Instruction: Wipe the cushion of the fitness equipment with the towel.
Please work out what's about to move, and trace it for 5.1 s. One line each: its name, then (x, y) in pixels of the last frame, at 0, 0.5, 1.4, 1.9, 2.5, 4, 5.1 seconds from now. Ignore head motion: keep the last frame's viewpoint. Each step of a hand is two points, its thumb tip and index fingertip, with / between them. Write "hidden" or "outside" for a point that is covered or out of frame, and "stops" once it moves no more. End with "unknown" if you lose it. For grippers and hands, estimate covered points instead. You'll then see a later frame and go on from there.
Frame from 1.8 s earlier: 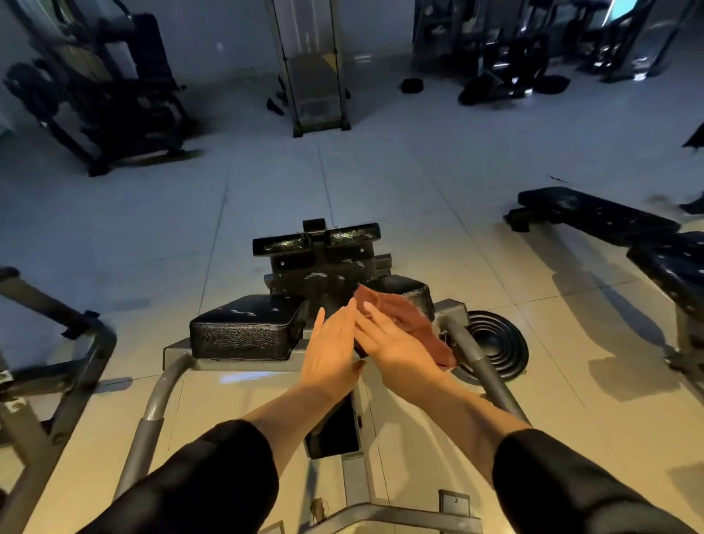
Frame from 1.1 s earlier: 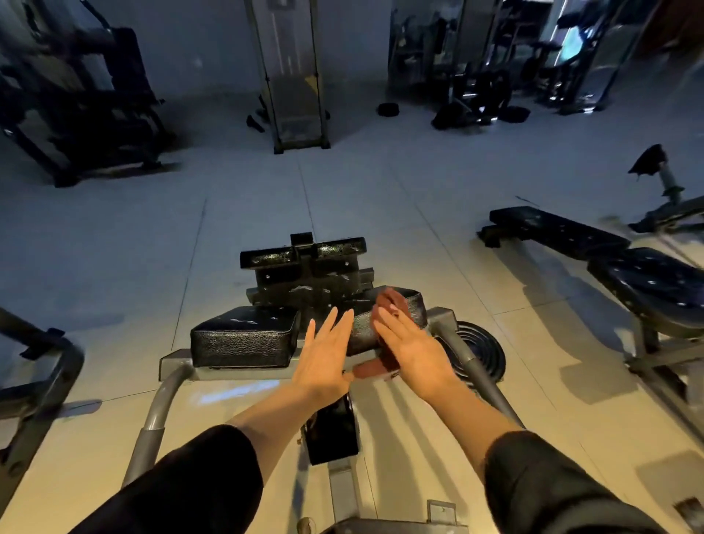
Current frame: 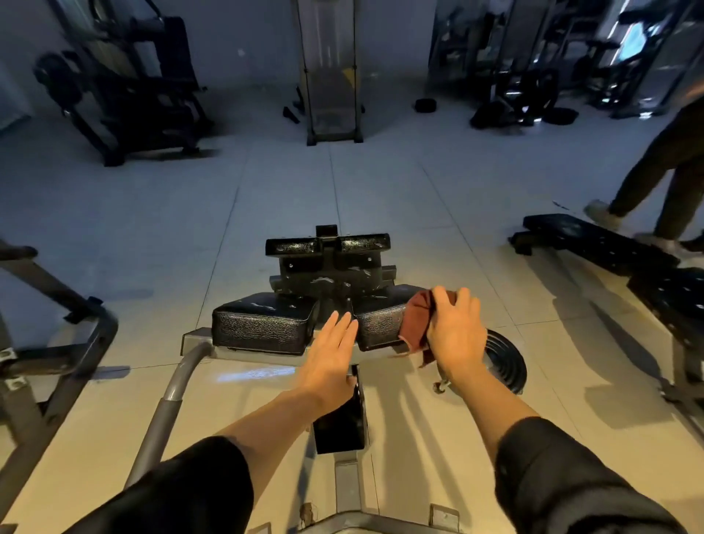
reddish-brown towel: (419, 322) (421, 316) (368, 331) (385, 329) (427, 299) (365, 325) (416, 318)
left hand: (353, 366)/(350, 310) (353, 369)/(351, 314) (356, 365)/(351, 310) (371, 355)/(368, 301) (353, 375)/(365, 321) (318, 386)/(318, 337) (361, 362)/(365, 310)
right hand: (424, 318)/(431, 292) (427, 324)/(431, 289) (363, 345)/(363, 313) (386, 339)/(384, 305) (418, 317)/(426, 318) (335, 371)/(328, 359) (416, 331)/(418, 320)

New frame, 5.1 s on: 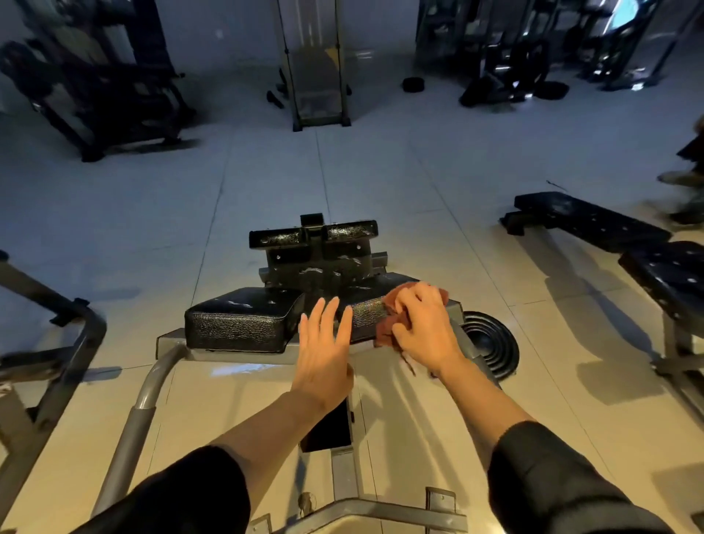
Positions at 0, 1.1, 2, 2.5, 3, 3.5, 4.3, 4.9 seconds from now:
reddish-brown towel: (398, 309) (379, 321) outside outside (580, 282) (494, 278) (429, 290) (418, 294)
left hand: (343, 358)/(344, 303) (352, 345)/(350, 308) outside outside (580, 294)/(570, 265) (482, 310)/(446, 301) (445, 303)/(418, 315) (433, 294)/(418, 309)
right hand: (398, 322)/(400, 311) (357, 350)/(349, 336) outside outside (578, 288)/(577, 275) (498, 270)/(490, 272) (447, 292)/(442, 298) (429, 286)/(430, 289)

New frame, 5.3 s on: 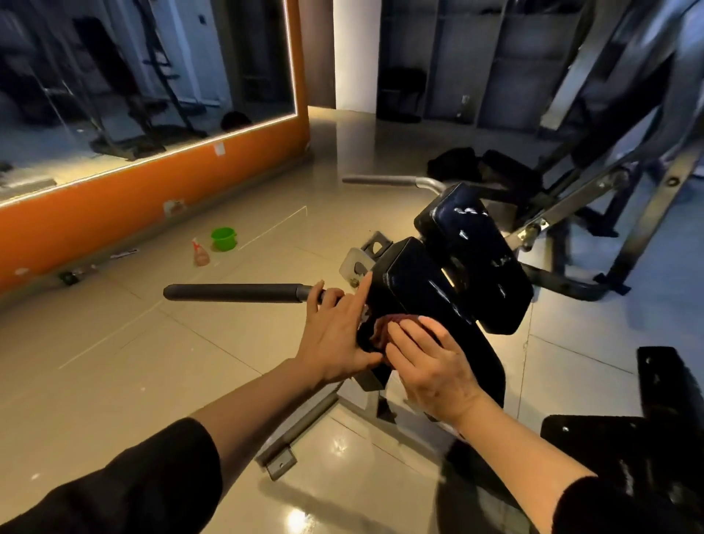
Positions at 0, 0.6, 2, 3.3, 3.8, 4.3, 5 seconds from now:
reddish-brown towel: (389, 328) (374, 316) (376, 333) (388, 349) (352, 309) (386, 340) (408, 376)
left hand: (389, 346)/(369, 268) (380, 355)/(369, 277) (396, 368)/(369, 331) (395, 372)/(363, 332) (385, 374)/(360, 339) (390, 367)/(364, 330) (389, 367)/(361, 328)
right hand: (398, 353)/(389, 341) (371, 339)/(371, 323) (390, 355)/(382, 341) (403, 374)/(396, 359) (353, 325)/(342, 288) (396, 352)/(393, 337) (416, 391)/(403, 378)

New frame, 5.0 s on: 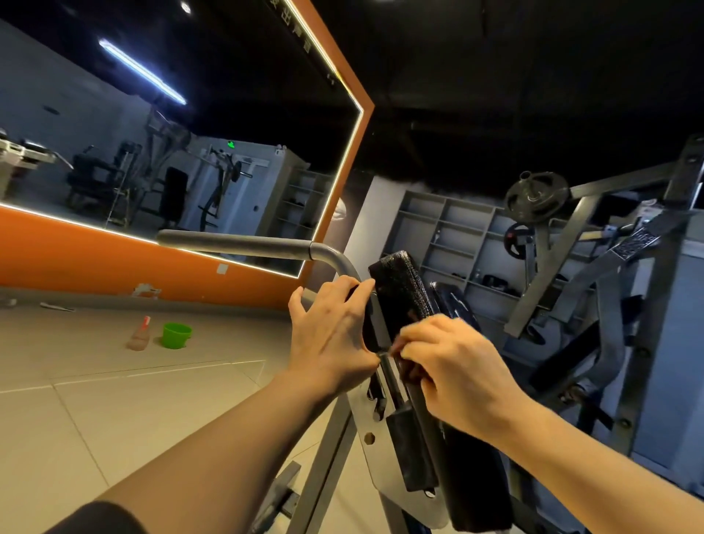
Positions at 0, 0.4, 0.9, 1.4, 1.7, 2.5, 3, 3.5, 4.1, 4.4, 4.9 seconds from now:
reddish-brown towel: (407, 358) (371, 262) (402, 334) (391, 306) (394, 277) (384, 274) (385, 295) (391, 266) (424, 395) (426, 439) (391, 305)
left hand: (388, 338)/(376, 270) (385, 342)/(376, 273) (384, 341)/(374, 269) (388, 339)/(374, 267) (387, 341)/(374, 268) (386, 342)/(375, 272) (384, 341)/(376, 266) (371, 356)/(366, 275) (387, 424)/(370, 343) (373, 435)/(367, 343) (398, 347)/(366, 275)
right hand: (414, 380)/(399, 366) (366, 283)/(364, 253) (405, 342)/(400, 335) (397, 343)/(394, 322) (395, 288)/(399, 284) (383, 283)/(392, 270) (389, 334)/(375, 294) (398, 293)/(398, 268) (443, 416)/(432, 394) (449, 470)/(431, 444) (406, 332)/(395, 317)

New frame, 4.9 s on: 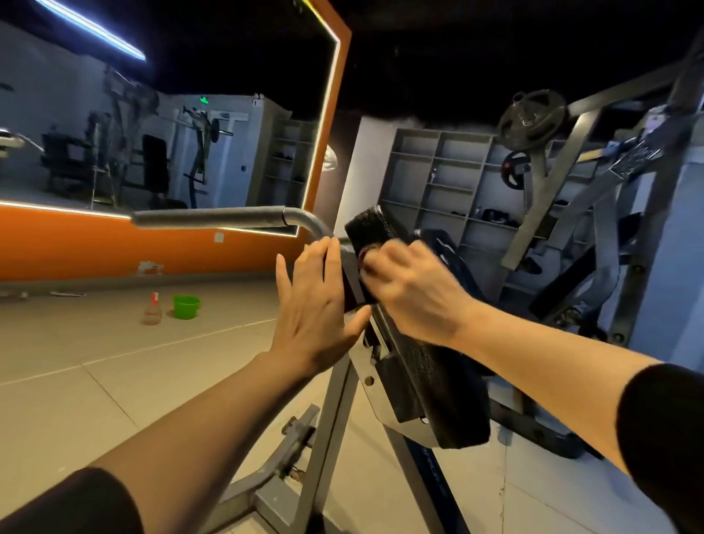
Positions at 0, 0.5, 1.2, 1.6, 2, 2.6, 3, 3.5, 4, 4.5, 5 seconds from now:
reddish-brown towel: (366, 262) (345, 226) (368, 247) (390, 281) (415, 314) (451, 389) (469, 365) (427, 346) (421, 308) (425, 261) (351, 231)
left hand: (374, 303)/(338, 237) (372, 292)/(346, 251) (370, 297)/(337, 232) (364, 344)/(350, 272) (382, 397)/(369, 319) (416, 443)/(407, 360) (454, 357)/(439, 323) (435, 303)/(418, 299) (408, 273)/(399, 260) (376, 262)/(353, 225) (368, 282)/(347, 246)
right hand: (383, 287)/(372, 273) (353, 257)/(351, 239) (378, 274)/(372, 256) (405, 313)/(393, 290) (422, 361)/(414, 336) (469, 448)/(446, 416) (479, 340)/(464, 306) (446, 279)/(442, 267) (413, 283)/(407, 259) (426, 219)/(423, 204) (340, 249)/(336, 237)

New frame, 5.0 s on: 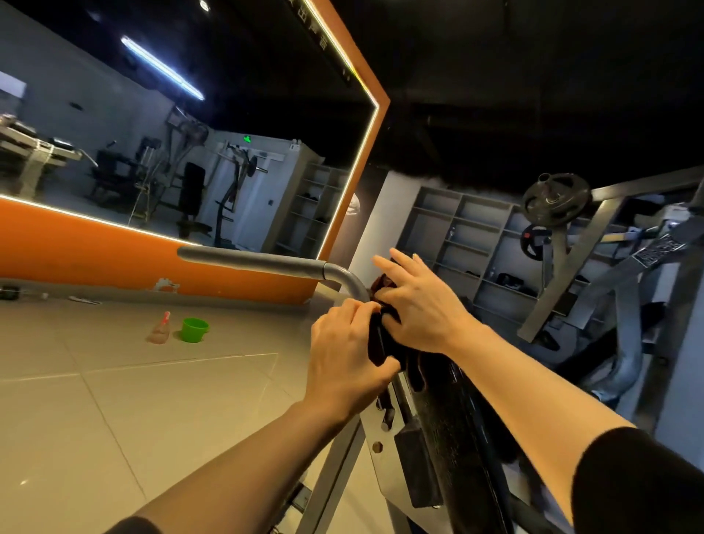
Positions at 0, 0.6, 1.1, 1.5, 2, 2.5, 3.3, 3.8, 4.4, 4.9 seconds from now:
reddish-brown towel: (387, 295) (399, 332) (404, 354) (391, 299) (411, 318) (409, 352) (403, 388) (409, 288) (384, 291) (412, 394)
left hand: (402, 350)/(384, 311) (400, 353)/(379, 309) (396, 352)/(376, 306) (397, 351)/(377, 302) (398, 354)/(375, 303) (397, 353)/(375, 301) stops
right hand: (375, 311)/(371, 298) (405, 323)/(406, 305) (409, 364)/(404, 346) (392, 334)/(386, 297) (408, 338)/(405, 316) (415, 403)/(410, 389) (420, 398)/(408, 377) (393, 346)/(386, 314) (393, 329)/(396, 301) (417, 392)/(403, 390)

